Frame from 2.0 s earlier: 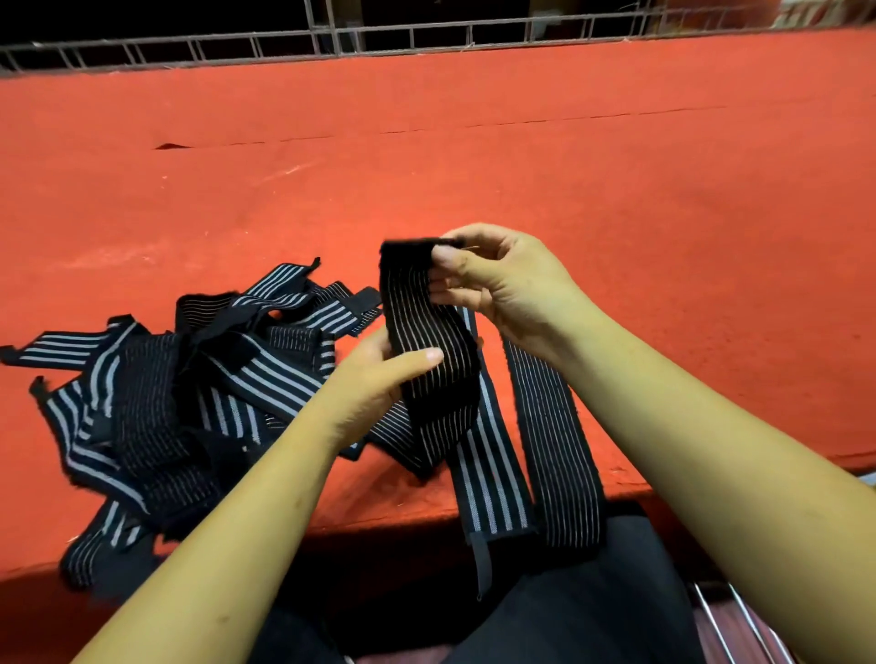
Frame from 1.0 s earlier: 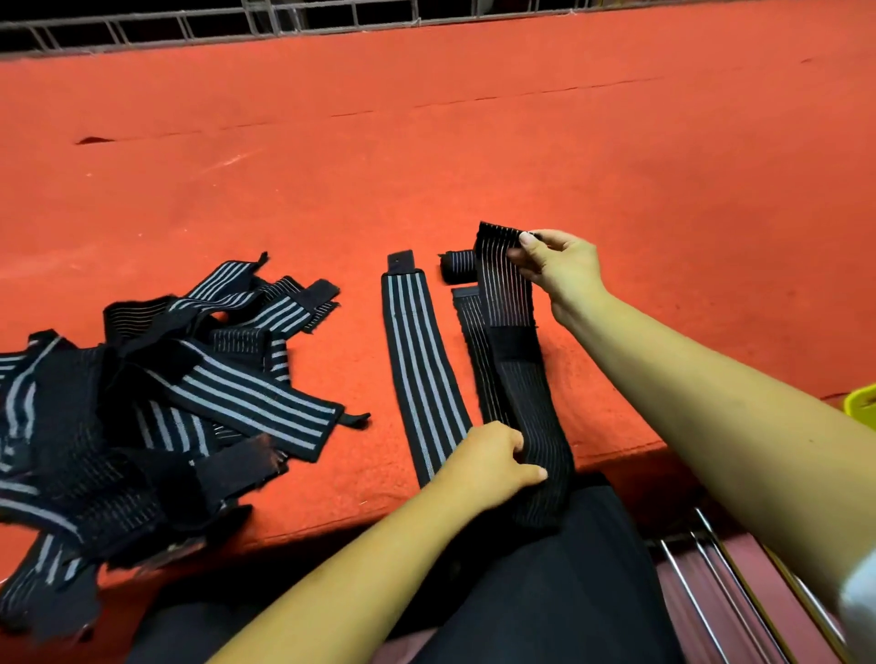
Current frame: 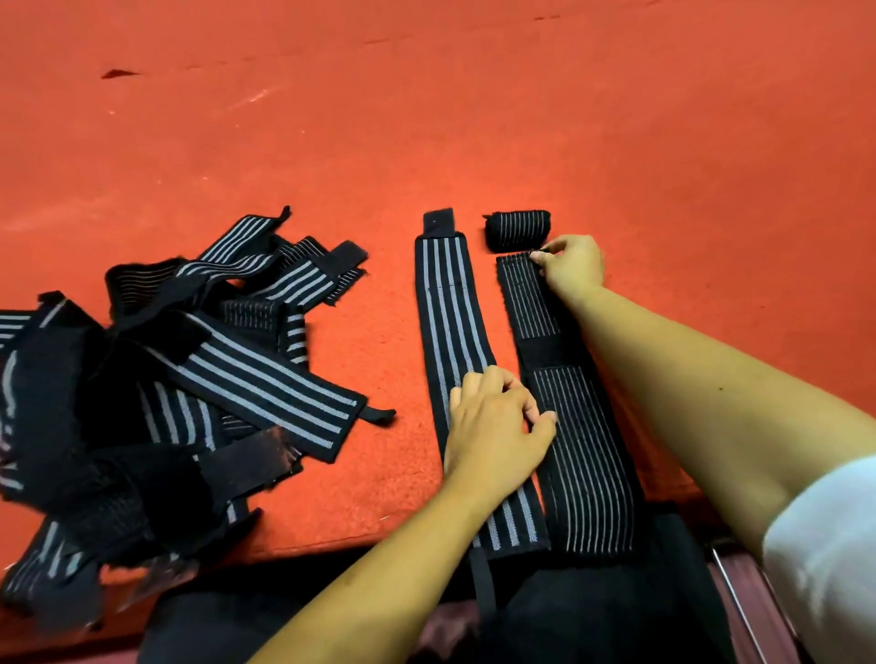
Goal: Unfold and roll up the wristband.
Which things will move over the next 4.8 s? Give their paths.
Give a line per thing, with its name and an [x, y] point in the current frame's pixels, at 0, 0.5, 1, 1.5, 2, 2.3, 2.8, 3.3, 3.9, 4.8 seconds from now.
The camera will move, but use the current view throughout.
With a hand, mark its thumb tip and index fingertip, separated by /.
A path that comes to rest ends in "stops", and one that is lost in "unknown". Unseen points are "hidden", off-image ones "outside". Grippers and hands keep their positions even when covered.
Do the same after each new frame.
black thin-striped wristband: [564, 390] [561, 390] [582, 389] [579, 431] [579, 429] [582, 416] [578, 415] [580, 410] [589, 397] [579, 409]
black thin-striped wristband: hidden hidden [738, 551] [714, 604] [727, 648] [755, 658] [760, 657] [755, 628] [776, 586] [715, 549]
left hand: [555, 410]/[534, 425] [555, 409]/[535, 424] [532, 355]/[529, 361] [544, 370]/[563, 353] [543, 374]/[566, 366] [547, 379]/[562, 348] [538, 362]/[554, 343] [541, 346]/[571, 348] [577, 355]/[574, 367] [552, 348]/[572, 345]
right hand: [533, 254]/[536, 257] [535, 256]/[551, 261] [621, 259]/[612, 262] [593, 371]/[591, 345] [594, 379]/[594, 374] [602, 376]/[598, 340] [599, 372]/[593, 342] [596, 382]/[596, 365] [615, 378]/[617, 343] [602, 406]/[601, 375]

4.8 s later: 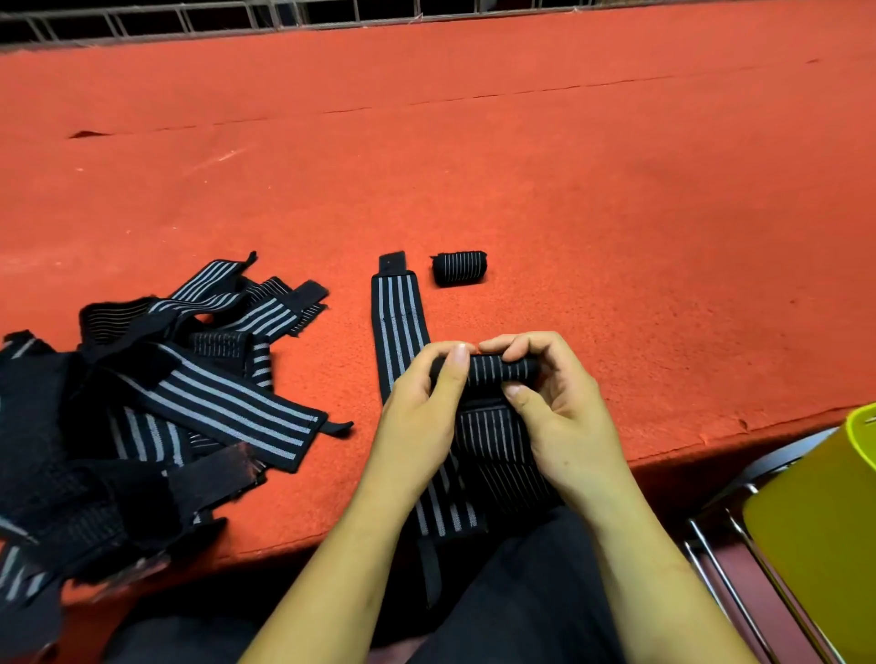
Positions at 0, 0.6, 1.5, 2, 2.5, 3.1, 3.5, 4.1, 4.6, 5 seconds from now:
black thin-striped wristband: [490, 393] [500, 383] [487, 390] [492, 376] [484, 384] [473, 309] [466, 284] stops
black thin-striped wristband: [491, 397] [500, 389] [487, 394] [492, 381] [484, 387] [473, 310] [466, 285] stops
black wristband with wide grey stripes: [229, 407] [229, 407] [229, 407] [229, 407] [229, 407] [229, 407] [229, 407] [229, 407] [257, 426] [244, 323]
left hand: [465, 345]/[484, 346] [492, 370]/[488, 354] [462, 342]/[483, 354] [471, 383]/[466, 341] [455, 397]/[478, 356] [457, 302]/[449, 298] [454, 284]/[445, 280] [303, 354]/[305, 354] [269, 399]/[259, 381] [233, 321]/[215, 313]
right hand: [510, 392]/[503, 364] [516, 379]/[513, 341] [501, 390]/[495, 351] [513, 374]/[508, 337] [507, 397]/[500, 363] [484, 300]/[488, 305] [479, 276]/[480, 284] [384, 330]/[394, 310] [281, 418]/[298, 417] [311, 284]/[327, 288]

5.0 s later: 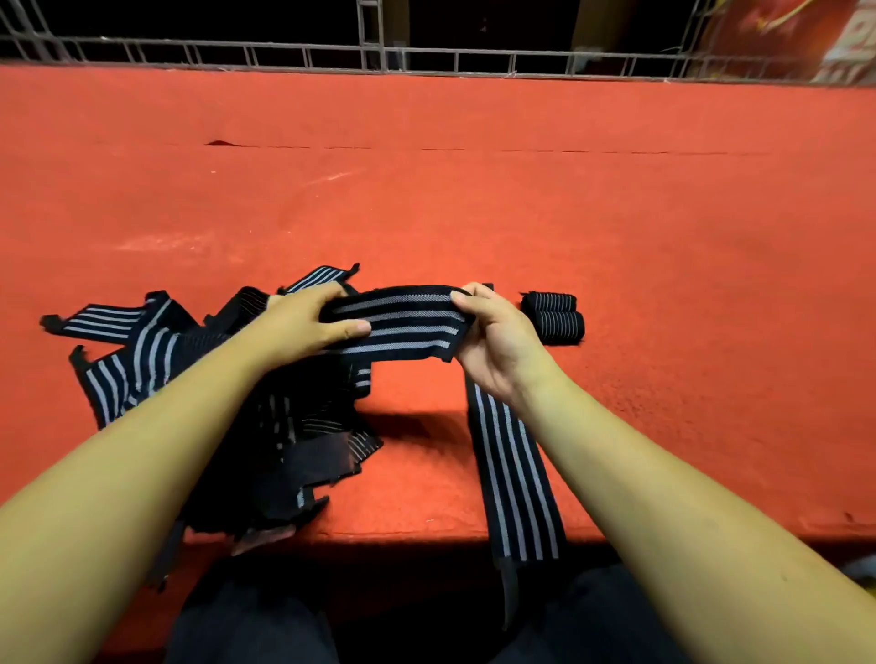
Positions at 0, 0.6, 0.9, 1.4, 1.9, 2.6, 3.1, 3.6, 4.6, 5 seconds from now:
black wristband with wide grey stripes: [390, 324] [420, 342] [498, 346] [449, 406] [473, 381] [436, 407] [519, 371] [518, 356] [524, 418] [524, 423]
left hand: [366, 321]/[349, 312] [418, 320]/[400, 316] [389, 353]/[374, 357] [453, 315]/[461, 314] [428, 288]/[426, 280] [473, 265]/[468, 264] [482, 492]/[475, 493] [482, 435]/[495, 437] [519, 503]/[505, 522] [520, 504]/[486, 511]
right hand: [446, 301]/[464, 307] [454, 324]/[473, 340] [590, 310]/[602, 320] [445, 359]/[445, 359] [495, 304]/[475, 312] [466, 298]/[469, 306] [562, 211]/[562, 220] [570, 239]/[570, 246] [517, 282]/[516, 286] [516, 285]/[512, 290]

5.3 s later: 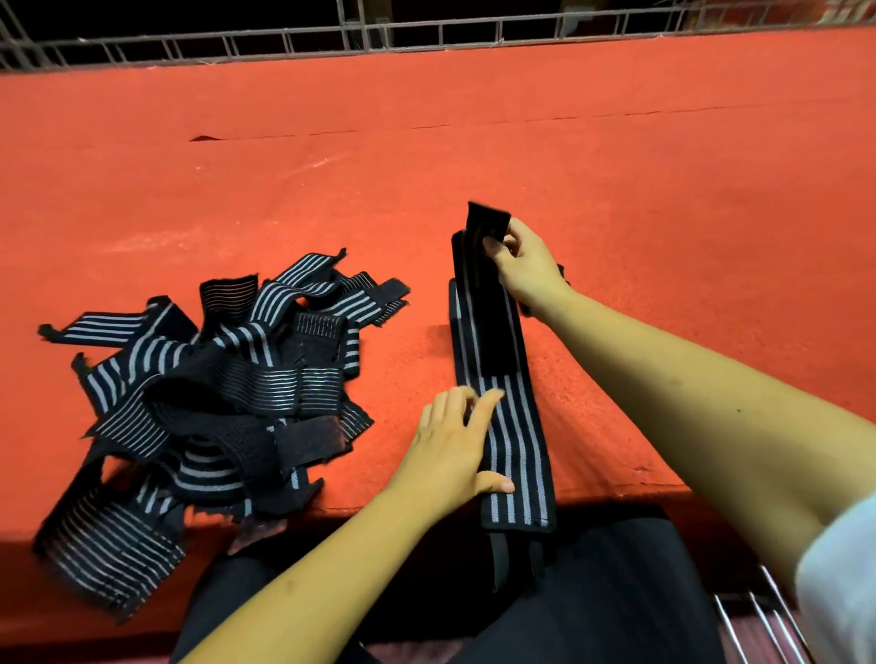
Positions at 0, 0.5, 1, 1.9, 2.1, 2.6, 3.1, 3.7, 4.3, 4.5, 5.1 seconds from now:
black wristband with wide grey stripes: hidden hidden hidden [498, 405] [492, 404] [495, 399] [497, 398] [498, 394] [505, 383] [515, 381] [513, 376]
black wristband with wide grey stripes: [498, 376] [493, 379] [492, 380] [489, 404] [483, 401] [491, 397] [492, 398] [488, 397] [500, 382] [509, 386] [502, 381]
left hand: [516, 482]/[496, 392] [503, 483]/[516, 406] [504, 483]/[515, 406] [466, 321]/[489, 339] [469, 335]/[483, 340] [468, 330]/[483, 328] [464, 319]/[484, 329] [483, 298]/[497, 301] [497, 334]/[504, 326] [495, 340]/[515, 349] [505, 361]/[508, 325]
right hand: [490, 236]/[484, 233] [473, 261]/[474, 259] [463, 252]/[474, 257] [519, 359]/[514, 360] [511, 359]/[507, 355] [504, 343]/[512, 326] [498, 350]/[506, 338] [497, 331]/[498, 345] [518, 313]/[515, 287] [521, 315]/[518, 291] [516, 341]/[504, 317]

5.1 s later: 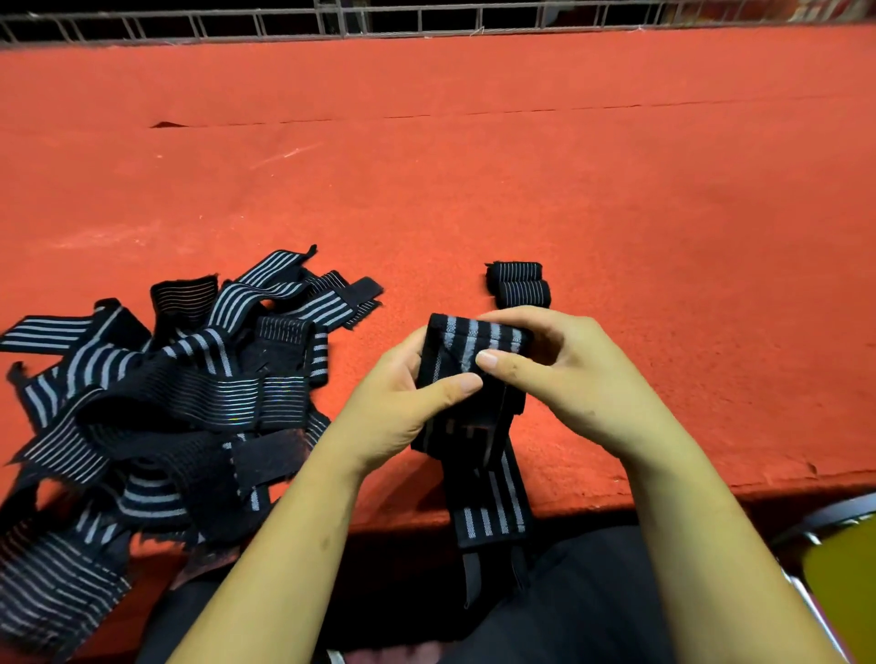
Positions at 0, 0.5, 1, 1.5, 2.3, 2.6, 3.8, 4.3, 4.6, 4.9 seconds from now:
black wristband with wide grey stripes: [475, 411] [493, 372] [495, 376] [487, 364] [493, 343] [474, 363] [475, 343] [487, 344] [476, 358] [471, 340]
black wristband with wide grey stripes: [472, 397] [496, 363] [495, 369] [487, 358] [493, 336] [474, 356] [475, 337] [487, 340] [476, 354] [471, 336]
left hand: [475, 376]/[479, 336] [507, 319]/[505, 293] [490, 308]/[499, 296] [476, 298]/[481, 262] [490, 283]/[483, 272] [474, 261]/[476, 278] [462, 321]/[450, 243] [469, 337]/[467, 300] [463, 299]/[473, 306] [456, 327]/[454, 294]
right hand: [486, 354]/[474, 328] [518, 283]/[521, 262] [500, 311]/[502, 289] [492, 294]/[509, 235] [508, 292]/[519, 249] [493, 329]/[490, 286] [494, 301]/[502, 257] [505, 330]/[515, 265] [509, 371]/[501, 312] [493, 316]/[501, 276]

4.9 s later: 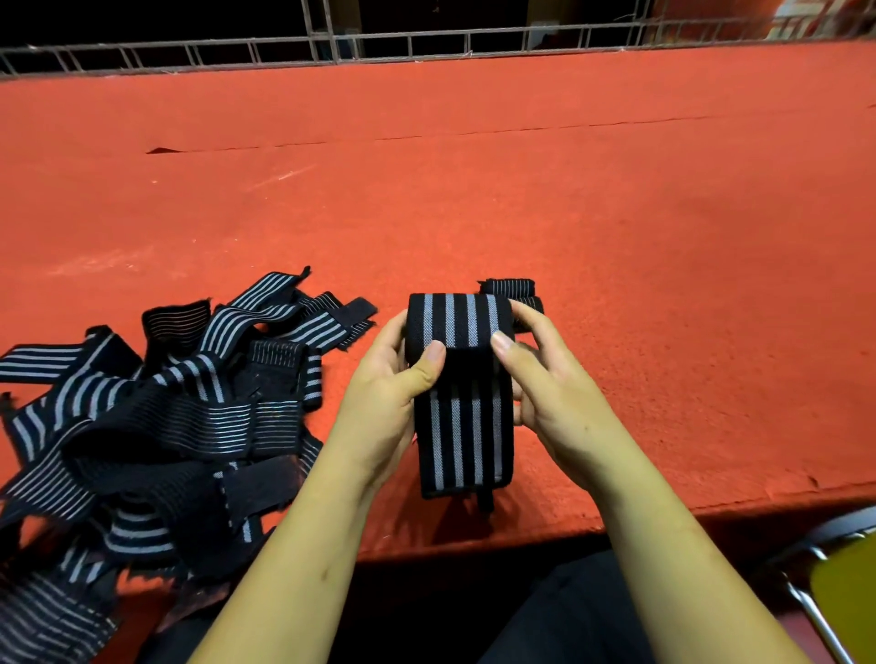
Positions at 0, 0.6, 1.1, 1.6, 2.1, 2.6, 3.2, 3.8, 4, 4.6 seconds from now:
black wristband with wide grey stripes: [463, 363] [484, 370] [503, 372] [539, 351] stops
black wristband with wide grey stripes: [463, 359] [484, 367] [503, 372] [539, 351] stops
grey-striped wristband with velcro tab: [261, 487] [261, 487] [261, 487] [261, 487] [261, 487] [255, 488] [248, 488] [290, 403] [337, 359] [336, 359]
black thin-striped wristband: [222, 429] [222, 429] [222, 429] [222, 429] [222, 429] [222, 429] [224, 438] [238, 430] [268, 402] [251, 359]
left hand: [447, 350]/[445, 316] [461, 401]/[470, 378] [485, 355]/[490, 340] [527, 356]/[525, 324] [522, 352]/[505, 336] [257, 391]/[270, 388] [247, 466]/[235, 424] [236, 380]/[260, 370] [301, 403]/[298, 352] [248, 347]/[235, 361]
right hand: [484, 339]/[492, 298] [491, 390]/[506, 324] [524, 356]/[504, 329] [548, 345]/[545, 335] [550, 336]/[569, 330] [312, 437]/[354, 383] [263, 498]/[290, 468] [312, 383]/[320, 387] [361, 335]/[373, 342] [406, 322]/[411, 325]

